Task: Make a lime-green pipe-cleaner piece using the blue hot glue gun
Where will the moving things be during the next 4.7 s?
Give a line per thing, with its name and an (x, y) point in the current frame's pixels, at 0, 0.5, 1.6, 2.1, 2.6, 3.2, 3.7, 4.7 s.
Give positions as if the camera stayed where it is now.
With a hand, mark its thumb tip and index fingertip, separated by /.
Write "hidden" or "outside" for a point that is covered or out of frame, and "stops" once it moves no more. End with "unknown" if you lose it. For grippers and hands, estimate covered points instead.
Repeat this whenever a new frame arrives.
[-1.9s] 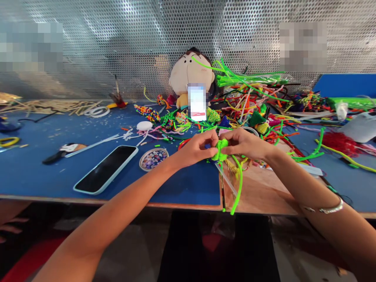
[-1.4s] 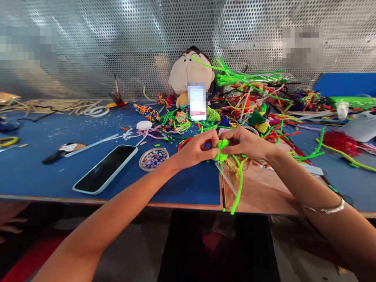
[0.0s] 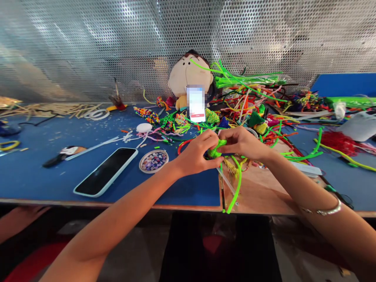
left hand: (221, 156)/(209, 153) (215, 150)/(208, 151) (215, 151)/(210, 152) (215, 150)/(209, 153) (215, 148)/(215, 154) stops
right hand: (217, 151)/(223, 150) (215, 147)/(223, 149) (217, 144)/(223, 147) (217, 144)/(225, 147) (219, 148)/(227, 152) (221, 147)/(224, 151) (222, 147)/(222, 146) (217, 147)/(217, 137)

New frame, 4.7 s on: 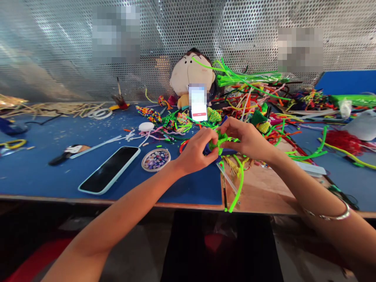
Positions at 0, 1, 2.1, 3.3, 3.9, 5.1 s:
lime-green woven pipe-cleaner piece: (219, 142) (222, 135) (212, 124) (214, 127) (215, 126) (214, 129)
left hand: (215, 147)/(214, 147) (221, 140)/(221, 135) (208, 124)/(207, 125) (214, 130)/(213, 120) (216, 134)/(221, 123) (218, 135)/(217, 120)
right hand: (219, 146)/(219, 135) (221, 139)/(220, 129) (213, 133)/(215, 120) (217, 131)/(212, 123) (217, 131)/(220, 120) (216, 130)/(221, 123)

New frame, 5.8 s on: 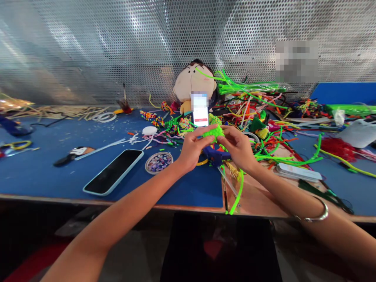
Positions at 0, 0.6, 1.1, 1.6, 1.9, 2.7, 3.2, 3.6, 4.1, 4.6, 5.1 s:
lime-green woven pipe-cleaner piece: (214, 134) (216, 139) (217, 144) (218, 146) (219, 146) (219, 137) (219, 136) (220, 135) (219, 137) (220, 136) (229, 125)
left hand: (216, 137)/(216, 126) (216, 135)/(220, 131) (222, 140)/(221, 139) (223, 141)/(218, 141) (223, 142)/(219, 142) (217, 141)/(220, 140) (217, 141)/(219, 130) (218, 140)/(214, 134) (212, 133)/(210, 138) (213, 133)/(211, 139) (199, 123)/(200, 135)
right hand: (217, 137)/(221, 140) (217, 138)/(221, 143) (217, 144)/(219, 145) (218, 145)/(225, 149) (220, 146)/(224, 147) (220, 142)/(219, 145) (223, 141)/(218, 140) (223, 141)/(219, 141) (222, 142)/(219, 145) (224, 141)/(218, 141) (230, 138)/(223, 140)

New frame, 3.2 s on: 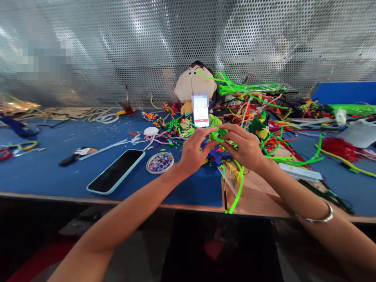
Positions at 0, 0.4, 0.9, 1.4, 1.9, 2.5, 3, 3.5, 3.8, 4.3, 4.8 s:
lime-green woven pipe-cleaner piece: (219, 136) (219, 136) (218, 137) (219, 136) (228, 126) (226, 125) (223, 125) (219, 128) (218, 130) (218, 132) (219, 133)
left hand: (217, 141)/(218, 130) (217, 140)/(213, 134) (211, 134)/(209, 138) (212, 133)/(211, 139) (198, 123)/(200, 135) (198, 122)/(197, 137) (203, 124)/(198, 134) (210, 126)/(206, 138) (214, 131)/(209, 135) (214, 138)/(207, 138) (216, 140)/(209, 141)
right hand: (222, 142)/(217, 140) (222, 141)/(218, 141) (222, 142)/(218, 145) (223, 142)/(217, 141) (229, 138)/(222, 140) (231, 128)/(235, 130) (228, 128)/(229, 127) (222, 134)/(228, 135) (219, 138)/(226, 138) (217, 140)/(217, 135) (217, 140)/(220, 137)

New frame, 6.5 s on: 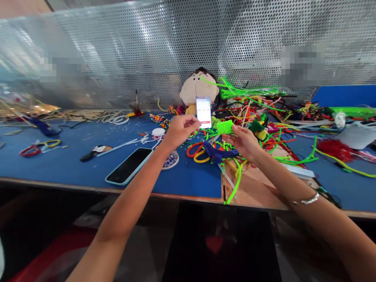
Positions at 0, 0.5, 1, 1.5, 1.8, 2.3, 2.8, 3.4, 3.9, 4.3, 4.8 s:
lime-green woven pipe-cleaner piece: (224, 128) (225, 128) (223, 128) (223, 129) (223, 128) (222, 129) (220, 136) (214, 136) (212, 140) stops
left hand: (201, 125)/(200, 128) (149, 158)/(143, 139) (143, 154)/(141, 141) (147, 153)/(141, 143) (148, 158)/(144, 143) (166, 140)/(161, 123) (218, 140)/(230, 125) (214, 135)/(222, 125) (214, 138)/(222, 131) (213, 140)/(223, 132) (213, 138)/(224, 134)
right hand: (229, 125)/(234, 129) (229, 125)/(233, 129) (229, 127)/(233, 130) (229, 126)/(233, 130) (229, 125)/(233, 129) (229, 128)/(231, 130) (219, 140)/(223, 137) (226, 135)/(227, 140) (220, 145)/(220, 147) (221, 147)/(210, 145) (218, 144)/(215, 148)

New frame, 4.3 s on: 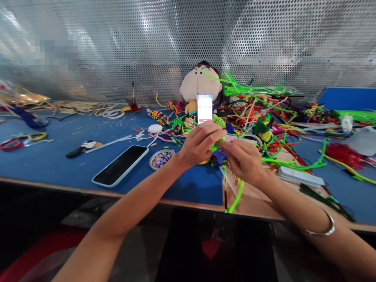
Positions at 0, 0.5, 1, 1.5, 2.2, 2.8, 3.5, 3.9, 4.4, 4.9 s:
lime-green woven pipe-cleaner piece: (216, 143) (216, 143) (210, 142) (204, 141) (216, 136) (225, 138) (226, 144) (226, 144) (226, 141) (225, 138)
left hand: (216, 141)/(229, 133) (216, 139)/(229, 135) (211, 137)/(220, 132) (216, 141)/(207, 130) (223, 139)/(222, 126) (228, 150)/(230, 129) (227, 153)/(230, 136) (227, 153)/(230, 137) (226, 150)/(230, 133) (220, 144)/(229, 127)
right hand: (226, 150)/(212, 147) (222, 146)/(218, 150) (233, 138)/(230, 145) (234, 133)/(228, 135) (224, 135)/(227, 133) (231, 137)/(232, 134) (227, 142)/(227, 143) (226, 141)/(227, 144) (226, 138)/(224, 137) (224, 139)/(225, 132)

